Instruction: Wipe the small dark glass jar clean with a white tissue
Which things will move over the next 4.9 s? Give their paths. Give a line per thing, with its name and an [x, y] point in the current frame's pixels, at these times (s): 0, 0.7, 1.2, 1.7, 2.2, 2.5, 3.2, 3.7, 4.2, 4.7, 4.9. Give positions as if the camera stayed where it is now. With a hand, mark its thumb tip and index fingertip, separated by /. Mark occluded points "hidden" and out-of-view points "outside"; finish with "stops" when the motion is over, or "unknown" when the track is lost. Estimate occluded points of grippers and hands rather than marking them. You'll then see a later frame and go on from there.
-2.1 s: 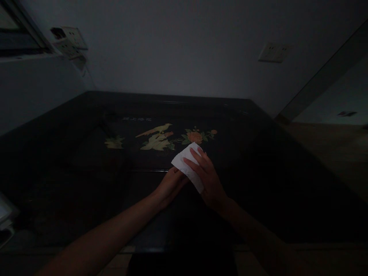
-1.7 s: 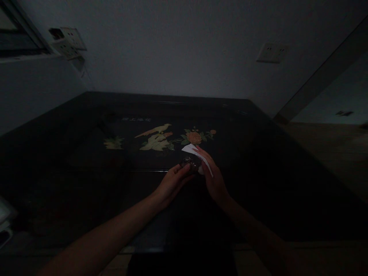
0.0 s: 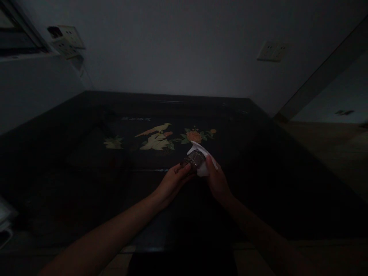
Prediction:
white tissue: [204, 156] [190, 161] [205, 157] [190, 162] [204, 158] [203, 158] [196, 155] [204, 158] [192, 161] [204, 158] [204, 159]
right hand: [207, 156]/[197, 151] [195, 172]/[187, 155] [208, 154]/[197, 152] [194, 174]/[185, 157] [206, 153]/[198, 153] [205, 156]/[197, 150] [200, 163]/[193, 149] [207, 154]/[197, 152] [195, 173]/[187, 156] [207, 154]/[197, 154] [208, 154]/[197, 153]

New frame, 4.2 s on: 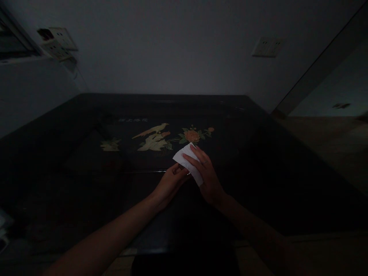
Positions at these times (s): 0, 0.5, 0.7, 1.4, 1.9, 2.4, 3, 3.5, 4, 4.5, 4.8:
small dark glass jar: [192, 163] [192, 163] [192, 163] [187, 165] [193, 163] [193, 163] [192, 163] [189, 163] [187, 163] [183, 174] [177, 167]
white tissue: [189, 160] [202, 157] [202, 157] [191, 157] [203, 157] [186, 163] [200, 156] [204, 158] [202, 158] [187, 163] [179, 171]
left hand: [192, 167]/[192, 163] [194, 170]/[193, 162] [193, 170]/[194, 162] [191, 167]/[192, 163] [193, 169]/[194, 162] [191, 167]/[190, 165] [193, 169]/[193, 162] [190, 165]/[188, 156] [177, 157]/[184, 152] [173, 154]/[186, 157] [180, 161]/[185, 158]
right hand: [193, 172]/[184, 155] [204, 153]/[195, 153] [205, 153]/[195, 152] [197, 165]/[187, 153] [206, 152]/[196, 152] [190, 175]/[181, 158] [204, 153]/[194, 151] [206, 150]/[198, 151] [204, 154]/[195, 149] [194, 176]/[184, 156] [185, 183]/[172, 167]

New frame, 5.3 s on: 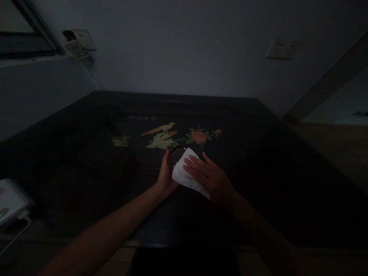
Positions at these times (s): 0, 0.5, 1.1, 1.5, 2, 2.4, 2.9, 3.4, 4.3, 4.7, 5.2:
small dark glass jar: [176, 156] [176, 157] [176, 157] [182, 169] [181, 166] [180, 163] [178, 161] [176, 160] [180, 165] [182, 166] [178, 157]
white tissue: [187, 170] [188, 168] [185, 173] [191, 165] [183, 175] [191, 166] [184, 167] [187, 173] [185, 165] [193, 163] [182, 174]
left hand: [171, 151]/[187, 150] [182, 159]/[191, 155] [173, 155]/[191, 157] [179, 155]/[190, 156] [177, 156]/[194, 157] [175, 154]/[188, 153] [179, 163]/[187, 158] [175, 154]/[190, 153] [183, 161]/[191, 157] [177, 154]/[190, 153] [173, 154]/[191, 155]
right hand: [195, 181]/[183, 168] [193, 178]/[183, 162] [191, 183]/[178, 171] [197, 176]/[187, 160] [190, 186]/[176, 174] [198, 179]/[186, 165] [190, 182]/[178, 168] [194, 185]/[180, 174] [190, 181]/[179, 166] [199, 174]/[189, 158] [191, 187]/[177, 175]

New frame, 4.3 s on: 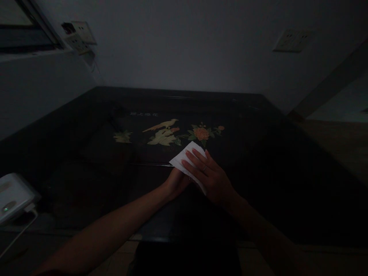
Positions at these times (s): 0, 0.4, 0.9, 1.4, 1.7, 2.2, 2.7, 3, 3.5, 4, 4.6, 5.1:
small dark glass jar: [183, 161] [185, 163] [181, 154] [183, 158] [184, 162] [184, 162] [183, 163] [183, 163] [182, 154] stops
white tissue: [188, 162] [196, 159] [185, 170] [188, 163] [195, 160] [184, 170] [190, 158] [193, 159] [189, 167] [188, 162] [189, 167] [188, 162]
left hand: [186, 157]/[194, 154] [179, 150]/[193, 150] [175, 150]/[194, 152] [188, 159]/[194, 153] [178, 152]/[192, 152] [178, 151]/[195, 155] [185, 155]/[194, 154] [179, 151]/[190, 150] [178, 151]/[193, 152] unknown
right hand: [193, 177]/[182, 162] [202, 171]/[192, 154] [194, 184]/[180, 172] [192, 176]/[181, 161] [200, 170]/[190, 153] [191, 183]/[177, 170] [194, 173]/[184, 157] [196, 171]/[187, 158] [193, 179]/[182, 167] [194, 175]/[182, 161] [192, 179]/[182, 166] [191, 176]/[181, 161]

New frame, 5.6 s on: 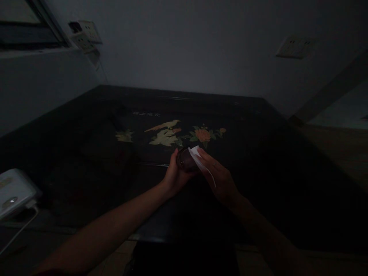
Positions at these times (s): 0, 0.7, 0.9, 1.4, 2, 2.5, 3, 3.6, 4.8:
small dark glass jar: [186, 159] [185, 159] [184, 158] [183, 158] [184, 160] [184, 162] [184, 158] [184, 154] [194, 156]
white tissue: [200, 160] [186, 168] [196, 161] [198, 158] [189, 162] [197, 161] [191, 162] [193, 163] [225, 156]
left hand: [179, 150]/[192, 150] [189, 159]/[196, 154] [191, 157]/[198, 154] [179, 152]/[192, 149] [189, 159]/[195, 154] [180, 153]/[193, 150] unknown
right hand: [203, 170]/[193, 155] [192, 182]/[181, 166] [199, 173]/[190, 158] [203, 173]/[194, 156] [196, 176]/[185, 160] [200, 173]/[192, 156] [195, 176]/[186, 159] [195, 177]/[186, 160] [232, 143]/[228, 144]

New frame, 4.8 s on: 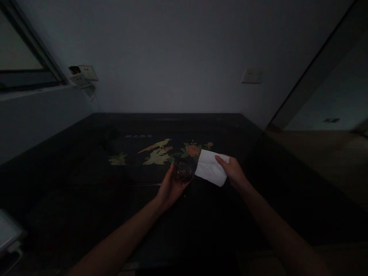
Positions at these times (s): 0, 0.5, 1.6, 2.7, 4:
small dark glass jar: [183, 171] [188, 175] [217, 148] [219, 154] [221, 154]
white tissue: [212, 168] [220, 182] [225, 181] [223, 176] [229, 177]
left hand: [176, 164]/[184, 163] [187, 170]/[187, 161] [224, 156]/[213, 138] [225, 162]/[218, 145] [222, 183]/[226, 173]
right hand: [215, 156]/[212, 157] [219, 168]/[216, 166] [227, 171]/[224, 160] [228, 167]/[228, 158] [231, 167]/[229, 163]

